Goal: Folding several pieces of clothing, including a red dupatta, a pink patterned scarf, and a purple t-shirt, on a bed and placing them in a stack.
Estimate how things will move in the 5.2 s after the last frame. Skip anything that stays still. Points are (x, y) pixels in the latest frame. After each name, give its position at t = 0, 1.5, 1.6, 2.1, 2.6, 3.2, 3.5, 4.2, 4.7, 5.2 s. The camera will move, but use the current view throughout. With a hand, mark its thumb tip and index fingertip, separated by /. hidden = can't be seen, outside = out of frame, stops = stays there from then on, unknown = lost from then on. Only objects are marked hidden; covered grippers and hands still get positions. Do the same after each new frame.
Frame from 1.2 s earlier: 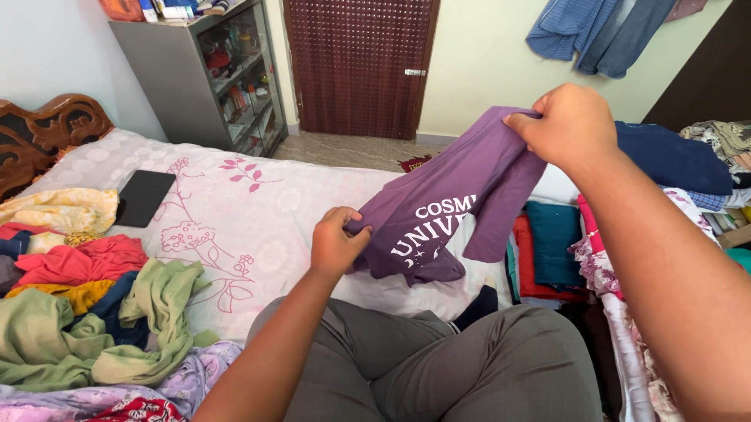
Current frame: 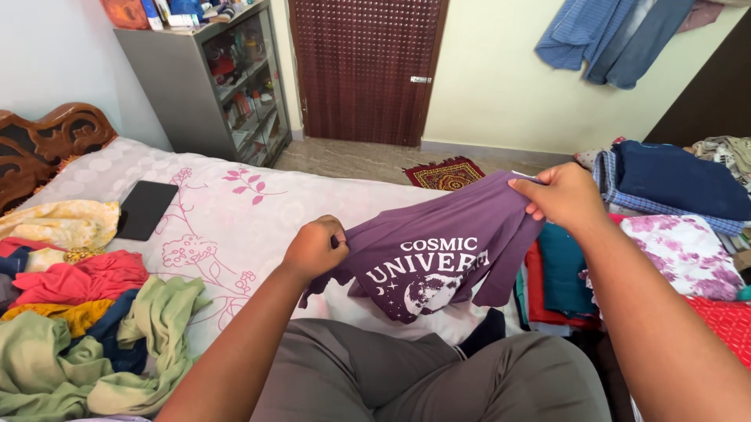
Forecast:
purple printed t-shirt: (437, 249) (421, 162) (426, 174) (418, 213) (390, 284) (385, 298) (386, 284) (397, 287) (421, 268) (441, 230)
left hand: (342, 245)/(339, 243) (296, 15)/(281, 24) (308, 24)/(295, 33) (313, 102)/(316, 105) (389, 240)/(396, 235) (384, 276)/(384, 274) (378, 270)/(386, 260) (368, 265)/(384, 258) (389, 231)/(384, 238) (396, 193)/(377, 194)
right hand: (512, 184)/(526, 201) (625, 75)/(621, 78) (618, 84)/(607, 86) (553, 121)/(541, 125) (414, 234)/(411, 239) (410, 272)/(401, 273) (408, 267)/(403, 241) (408, 257)/(398, 247) (457, 177)/(440, 162) (507, 104)/(490, 83)

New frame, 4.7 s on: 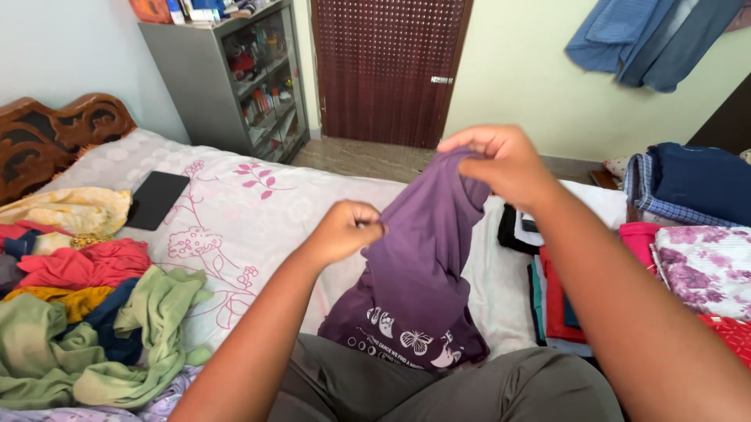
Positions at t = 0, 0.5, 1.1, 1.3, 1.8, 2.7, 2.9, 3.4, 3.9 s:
purple printed t-shirt: (417, 270) (439, 227) (440, 232) (442, 228) (462, 231) (471, 126) (472, 110) (459, 153) (430, 94)
left hand: (384, 228)/(379, 236) (390, 185)/(370, 185) (384, 198)/(369, 189) (381, 188)/(374, 185) (395, 229)/(382, 235) (361, 79)/(354, 71) (363, 62)/(357, 60) (363, 61)/(358, 65) (348, 22)/(349, 14)
right hand: (460, 169)/(441, 151) (518, 82)/(498, 57) (537, 120)/(520, 94) (539, 120)/(522, 95) (539, 121)/(523, 98) (619, 9)/outside (631, 5)/outside (657, 0)/outside (558, 13)/outside

